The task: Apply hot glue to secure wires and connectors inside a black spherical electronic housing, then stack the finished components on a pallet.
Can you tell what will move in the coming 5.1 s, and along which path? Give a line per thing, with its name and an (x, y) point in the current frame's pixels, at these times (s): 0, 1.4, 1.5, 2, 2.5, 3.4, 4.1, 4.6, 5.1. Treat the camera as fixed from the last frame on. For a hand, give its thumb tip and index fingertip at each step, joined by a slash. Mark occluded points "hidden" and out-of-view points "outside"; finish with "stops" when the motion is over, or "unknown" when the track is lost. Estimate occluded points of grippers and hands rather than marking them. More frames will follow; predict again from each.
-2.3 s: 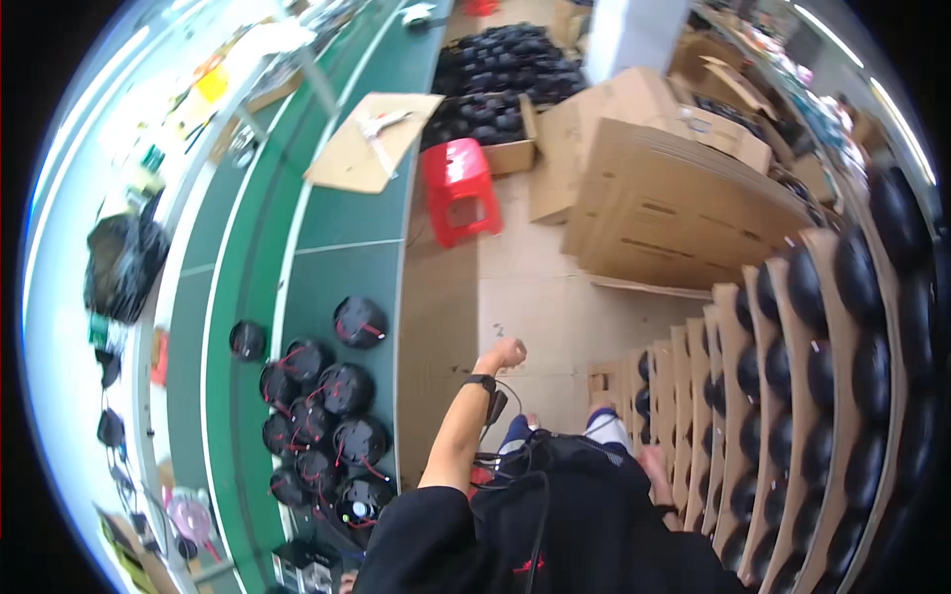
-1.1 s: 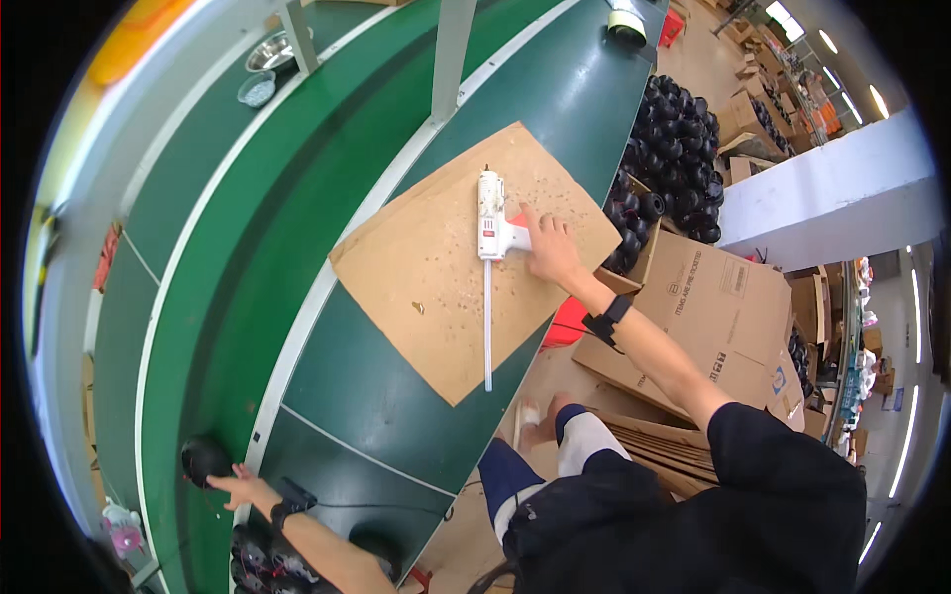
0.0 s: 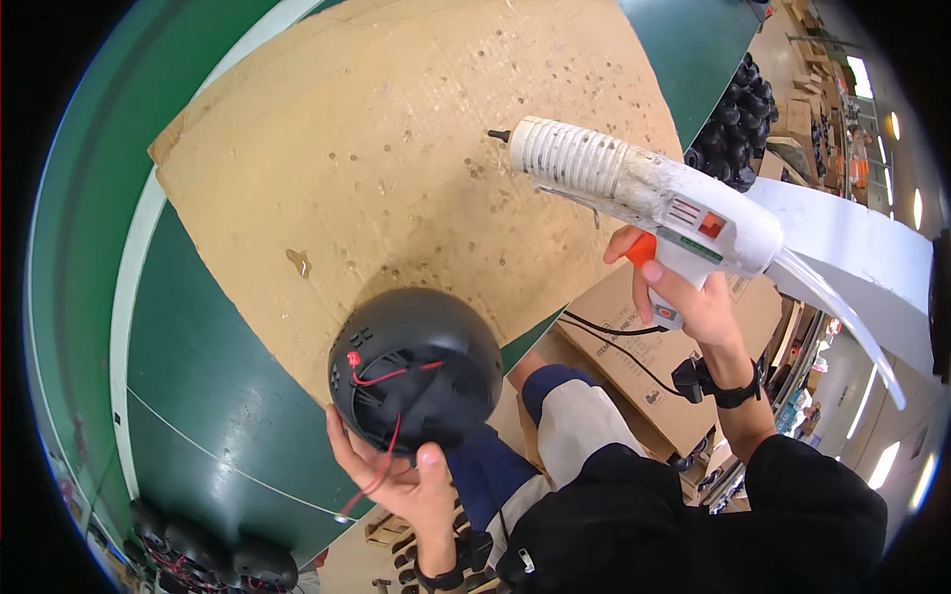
white hot glue gun: (661, 208) (551, 482) (546, 477) (530, 487) (546, 494) (565, 490) (593, 478) (586, 467) (586, 464)
black spherical housing with wires: (416, 371) (382, 390) (377, 393) (371, 398) (369, 398) (384, 388) (354, 395) (402, 432) (403, 432)
left hand: (430, 447)/(329, 401) (327, 387)/(300, 373) (327, 391)/(303, 377) (327, 405)/(303, 391) (321, 442)/(295, 430) (353, 526)/(330, 468) (404, 369)/(391, 344) (444, 324)/(428, 301) (436, 319)/(419, 304)
right hand: (646, 263)/(621, 234) (594, 508)/(586, 457) (588, 486)/(572, 452) (578, 479)/(575, 452) (595, 483)/(598, 460) (603, 480)/(612, 460) (622, 473)/(626, 442) (623, 454)/(631, 430) (625, 445)/(637, 427)

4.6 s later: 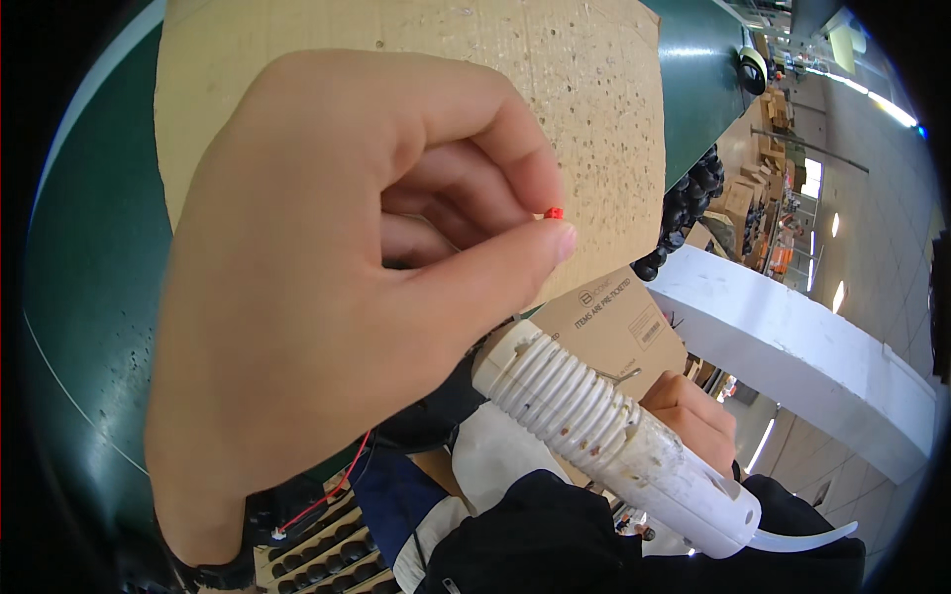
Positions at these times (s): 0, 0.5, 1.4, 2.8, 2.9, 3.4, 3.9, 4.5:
white hot glue gun: (627, 448) (628, 444) (624, 451) (723, 222) (712, 214) (592, 64) (511, 44) hidden
black spherical housing with wires: (431, 398) (422, 400) (405, 324) (416, 324) (383, 364) outside outside outside
left hand: (560, 239)/(548, 206) (541, 234)/(526, 209) (342, 412)/(324, 363) (455, 389)/(298, 291) (432, 411)/(268, 337) outside outside outside
right hand: (614, 452)/(628, 425) (613, 444)/(630, 424) (626, 456)/(638, 428) (715, 274)/(705, 244) (702, 260)/(694, 232) (586, 92)/(586, 57) (508, 80)/(509, 49) unknown

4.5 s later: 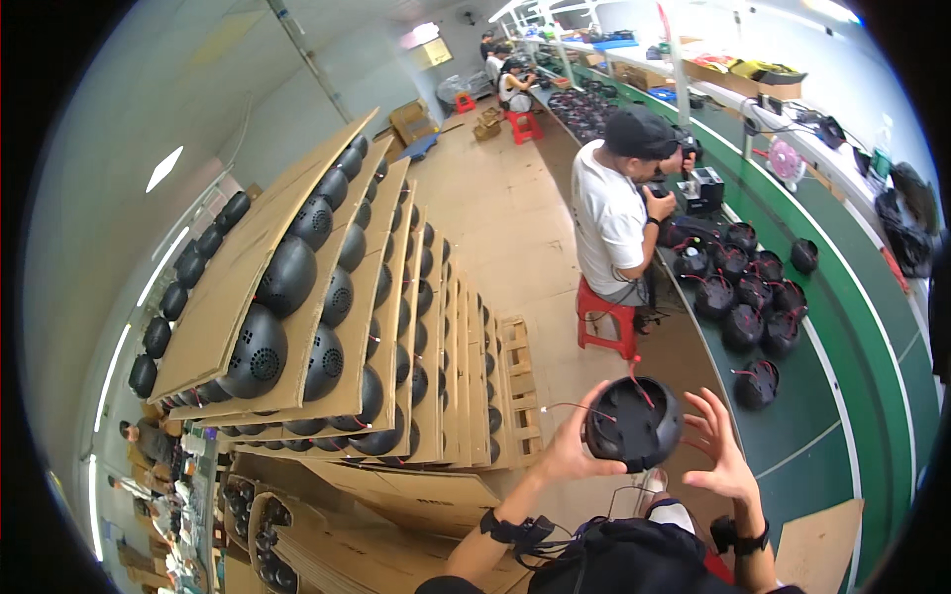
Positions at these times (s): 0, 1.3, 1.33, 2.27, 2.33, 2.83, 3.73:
black spherical housing with wires: (633, 423) (230, 147) (226, 158) (224, 221) stops
left hand: (623, 468)/(601, 381) (245, 311)/(234, 340) (243, 319)/(233, 348) (242, 348)/(230, 373) (240, 346)/(227, 372) (236, 317)/(219, 340) (251, 268)/(229, 283)
right hand: (682, 483)/(704, 393) (216, 164)/(224, 155) (214, 171)/(221, 163) (223, 229)/(221, 203) (223, 231)/(224, 214) (232, 248)/(230, 247) (246, 233)/(247, 238)

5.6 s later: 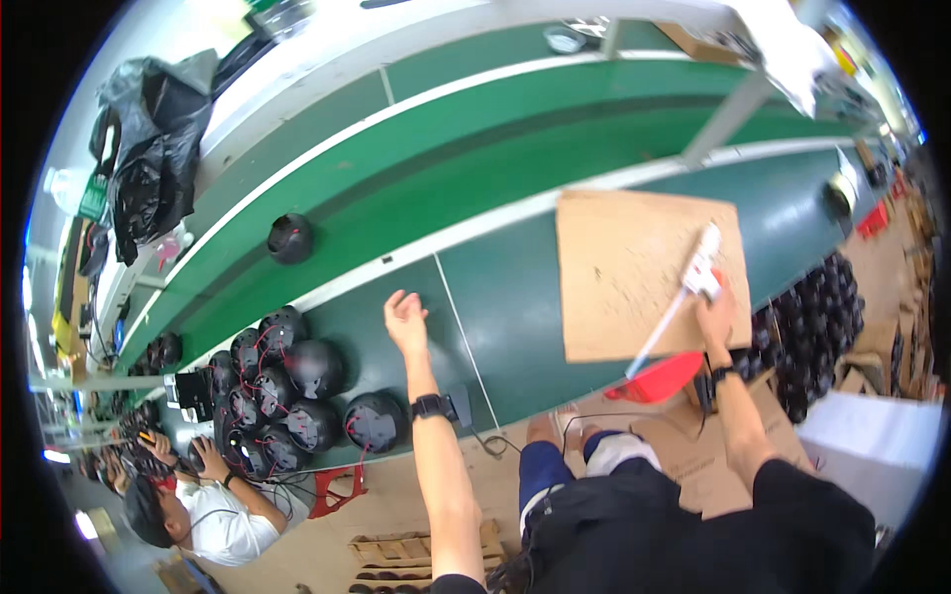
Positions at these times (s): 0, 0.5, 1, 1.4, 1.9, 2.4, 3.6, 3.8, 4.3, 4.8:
white hot glue gun: (701, 267) (701, 267) (711, 273) (713, 266) (745, 273) (706, 275) (627, 366) stops
black spherical housing with wires: (290, 239) (290, 239) (334, 230) (562, 346) (579, 336) (583, 321) (586, 332) stops
left hand: (422, 299)/(411, 292) (316, 241)/(294, 241) (345, 255)/(343, 251) (539, 354)/(508, 327) (541, 358)/(538, 343) (563, 323)/(569, 310) (583, 296)/(581, 292) (581, 296)/(580, 293) (580, 299)/(579, 295) (552, 351)/(547, 340)
right hand: (707, 299)/(722, 277) (708, 308)/(730, 294) (711, 314)/(731, 297) (715, 297)/(728, 265) (730, 294)/(728, 288) (705, 307)/(695, 294) (647, 383)/(643, 365) stops

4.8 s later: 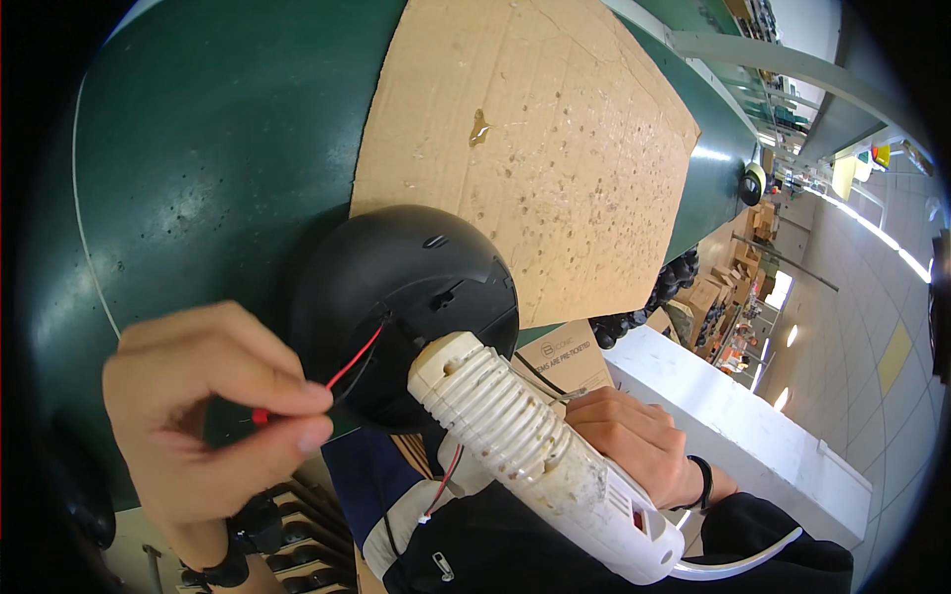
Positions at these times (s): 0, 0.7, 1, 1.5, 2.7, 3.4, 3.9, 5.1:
white hot glue gun: (550, 460) (555, 460) (579, 451) (607, 477) (616, 471) (635, 468) (734, 405) (624, 150)
black spherical housing with wires: (404, 316) (406, 316) (407, 314) (410, 315) (404, 319) (403, 323) (405, 337) outside
left hand: (323, 432)/(300, 395) (340, 454)/(323, 423) (355, 498)/(319, 465) (479, 504)/(481, 490) (340, 440)/(318, 407) (345, 430)/(325, 395) (400, 465)/(283, 313) (315, 582)/(157, 592)
right hand: (566, 470)/(573, 434) (571, 469)/(576, 436) (583, 473)/(576, 432) (621, 498)/(615, 465) (614, 497)/(623, 469) (635, 492)/(636, 455) (706, 450)/(702, 421) (598, 176)/(611, 142)

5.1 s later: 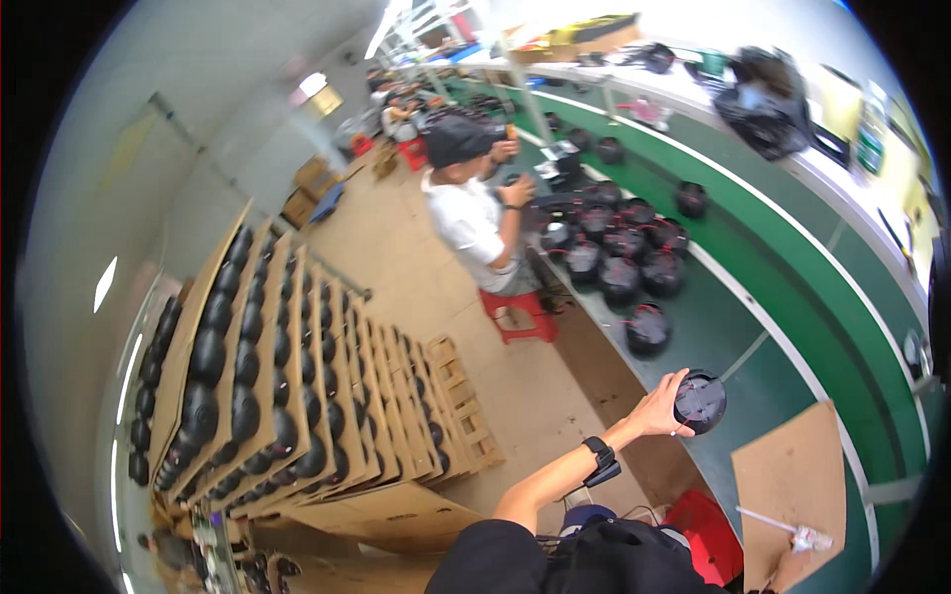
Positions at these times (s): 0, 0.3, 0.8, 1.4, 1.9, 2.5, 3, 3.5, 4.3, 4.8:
black spherical housing with wires: (697, 401) (534, 389) (360, 464) (97, 439) (112, 355) (163, 356) (160, 359) (161, 357) hidden hidden
left hand: (689, 436)/(686, 368) (545, 427)/(517, 352) (383, 503)/(333, 453) (102, 452)/(83, 445) (110, 348)/(107, 352) (160, 353)/(155, 363) (155, 366)/(156, 372) (157, 364)/(159, 365) (147, 413)/(147, 396) unknown
right hand: (790, 543)/(807, 533) (721, 465)/(743, 429) (405, 475)/(371, 417) (212, 396)/(195, 382) (186, 395)/(196, 398) (191, 405)/(206, 418) (205, 415)/(212, 421) (205, 412)/(214, 419) (195, 400)/(199, 406) (389, 425)/(387, 413)

